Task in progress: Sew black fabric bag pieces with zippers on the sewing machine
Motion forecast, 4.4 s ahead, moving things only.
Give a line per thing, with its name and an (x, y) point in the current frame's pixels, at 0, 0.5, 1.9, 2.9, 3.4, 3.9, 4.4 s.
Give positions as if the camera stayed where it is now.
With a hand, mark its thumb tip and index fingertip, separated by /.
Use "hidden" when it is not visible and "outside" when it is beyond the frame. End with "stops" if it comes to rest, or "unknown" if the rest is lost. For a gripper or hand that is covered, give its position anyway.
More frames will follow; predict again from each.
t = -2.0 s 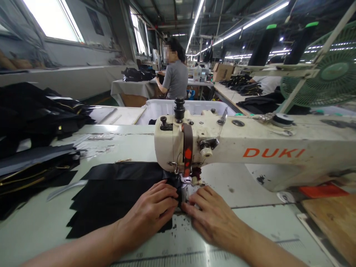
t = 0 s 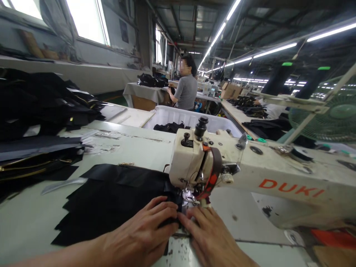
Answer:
black fabric bag piece with gold zipper: (116, 202) (120, 186) (140, 234) (143, 241) (143, 248) (143, 243) (143, 237)
left hand: (168, 234)/(182, 233) (168, 215)/(182, 214) (155, 223)/(165, 196) (172, 216)/(174, 222) (169, 215)/(173, 221) (176, 223)/(178, 229) (173, 219)/(179, 224)
right hand: (192, 231)/(178, 215) (195, 218)/(179, 201) (195, 230)/(185, 219) (197, 244)/(185, 230) (196, 242)/(187, 237) (198, 241)/(186, 229) (191, 243)/(181, 232)

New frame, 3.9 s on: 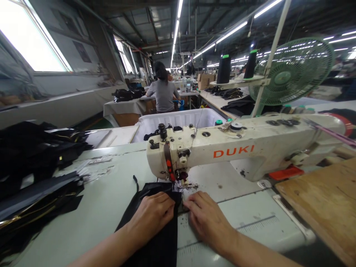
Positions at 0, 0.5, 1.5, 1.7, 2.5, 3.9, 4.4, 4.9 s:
black fabric bag piece with gold zipper: (151, 226) (150, 222) (149, 220) (150, 220) (149, 219) (151, 215) (149, 213) (147, 212)
left hand: (173, 204)/(177, 208) (170, 203)/(177, 205) (166, 200)/(173, 202) (166, 199)/(172, 201) (164, 199)/(171, 201) (167, 208)/(182, 197) unknown
right hand: (193, 211)/(182, 206) (189, 214)/(180, 210) (176, 207)/(175, 212) (178, 206)/(175, 207) (178, 201)/(178, 205) (171, 225)/(167, 209) unknown

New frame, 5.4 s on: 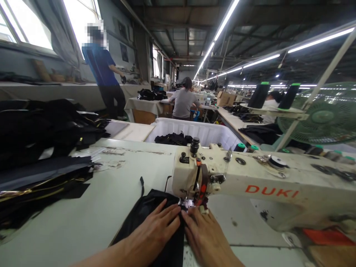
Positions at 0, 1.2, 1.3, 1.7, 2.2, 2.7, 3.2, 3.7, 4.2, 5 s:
black fabric bag piece with gold zipper: (151, 230) (151, 224) (152, 224) (155, 235) outside outside outside outside outside outside
left hand: (173, 227)/(187, 221) (176, 223)/(186, 221) (175, 222)/(186, 219) (179, 216)/(186, 215) outside outside outside outside outside outside
right hand: (188, 226)/(182, 212) (192, 224)/(184, 208) (193, 224)/(184, 209) (198, 223)/(188, 212) outside outside outside outside outside outside

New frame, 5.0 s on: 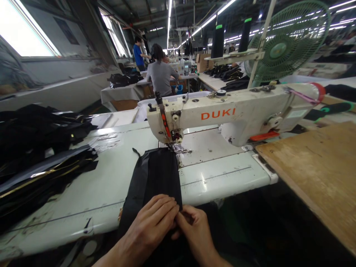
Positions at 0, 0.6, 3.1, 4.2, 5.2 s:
black fabric bag piece with gold zipper: (152, 188) (153, 188) (147, 166) (150, 152) (140, 163)
left hand: (175, 218)/(182, 211) (172, 212)/(180, 209) (169, 183)/(174, 171) (166, 162)/(174, 161) (156, 192)/(158, 162)
right hand: (172, 211)/(172, 223) (187, 204)/(187, 199) unknown

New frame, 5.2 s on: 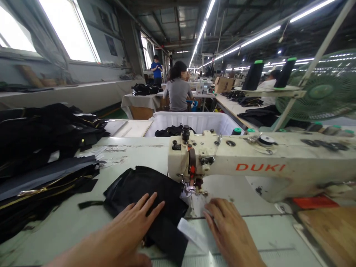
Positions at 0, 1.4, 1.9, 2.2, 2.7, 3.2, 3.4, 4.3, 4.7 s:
left hand: (157, 260)/(166, 203) (171, 217)/(178, 213) (172, 232)/(195, 214) (174, 229)/(195, 213) (180, 243)/(195, 214) (179, 225)/(188, 197) (180, 222)/(188, 195) (174, 234)/(178, 205) (171, 234)/(176, 223)
right hand: (207, 214)/(202, 212) (169, 242)/(165, 229) (175, 240)/(169, 225) (176, 238)/(170, 226) (206, 234)/(188, 220) (195, 206)/(183, 191) (197, 207)/(184, 191) (207, 222)/(191, 211) (192, 219)/(188, 217)

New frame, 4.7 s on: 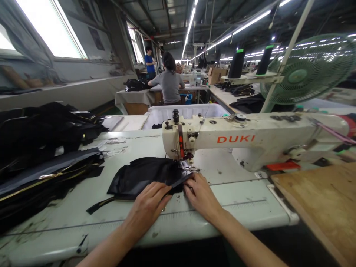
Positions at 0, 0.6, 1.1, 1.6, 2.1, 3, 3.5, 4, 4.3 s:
left hand: (169, 196)/(173, 189) (169, 186)/(171, 188) (176, 200)/(180, 190) (169, 200)/(174, 195) (168, 193)/(172, 187) (170, 204)/(176, 197) (171, 200)/(173, 197) (171, 201)/(176, 194) (169, 201)/(174, 193)
right hand: (186, 187)/(182, 186) (185, 191)/(175, 183) (192, 199)/(180, 190) (184, 194)/(180, 193) (177, 192)/(176, 189) (180, 195)/(179, 197) (182, 200)/(177, 196) (179, 184)/(185, 191) (183, 186)/(184, 190)

